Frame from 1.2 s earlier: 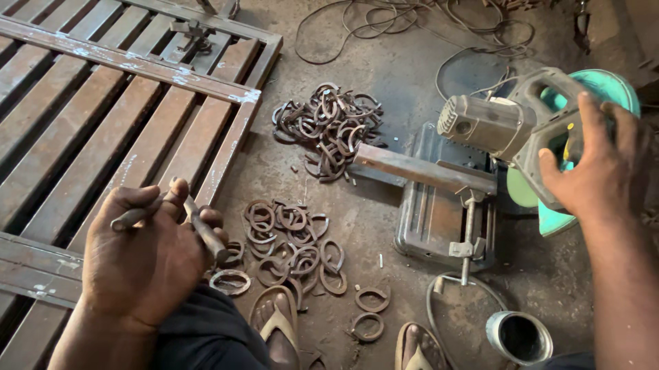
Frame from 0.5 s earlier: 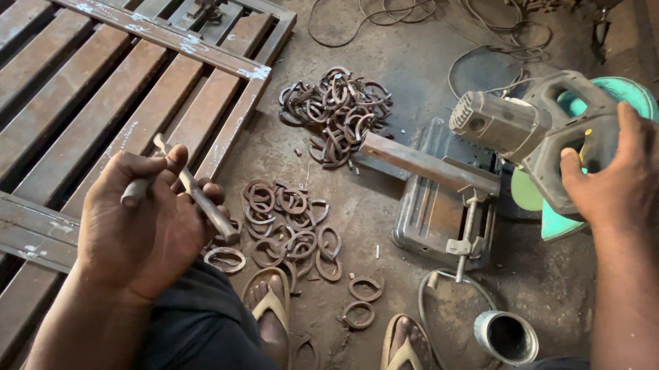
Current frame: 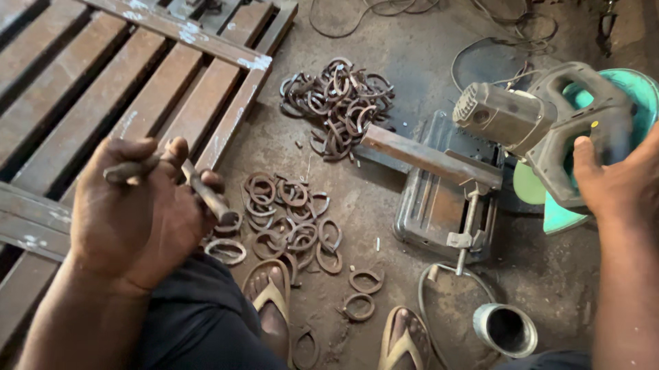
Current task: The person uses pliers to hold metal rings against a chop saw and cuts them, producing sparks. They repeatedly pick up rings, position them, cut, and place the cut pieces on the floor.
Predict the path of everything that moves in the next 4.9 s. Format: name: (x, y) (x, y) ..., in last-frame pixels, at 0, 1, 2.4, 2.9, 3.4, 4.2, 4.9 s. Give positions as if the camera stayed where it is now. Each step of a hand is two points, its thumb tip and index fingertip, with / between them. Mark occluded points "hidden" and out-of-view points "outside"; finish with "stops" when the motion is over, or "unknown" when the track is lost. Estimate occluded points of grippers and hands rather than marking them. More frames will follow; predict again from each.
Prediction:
long metal pliers: (180, 171) (167, 174) (180, 163) (169, 161) (180, 161) (133, 176) (143, 169)
left hand: (136, 140)/(185, 139) (128, 142)/(173, 144) (124, 140)/(172, 139) (142, 149)/(159, 150) (149, 143)/(171, 143) (86, 154)/(119, 151) (99, 148)/(138, 144)

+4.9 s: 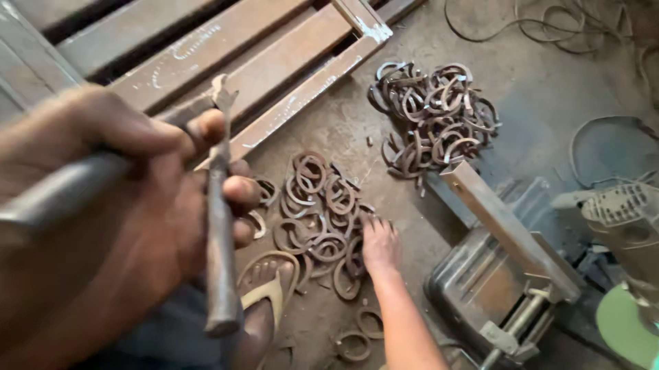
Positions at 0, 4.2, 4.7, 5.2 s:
long metal pliers: (201, 159) hidden hidden (446, 282)
right hand: (368, 227)/(365, 212) outside outside outside

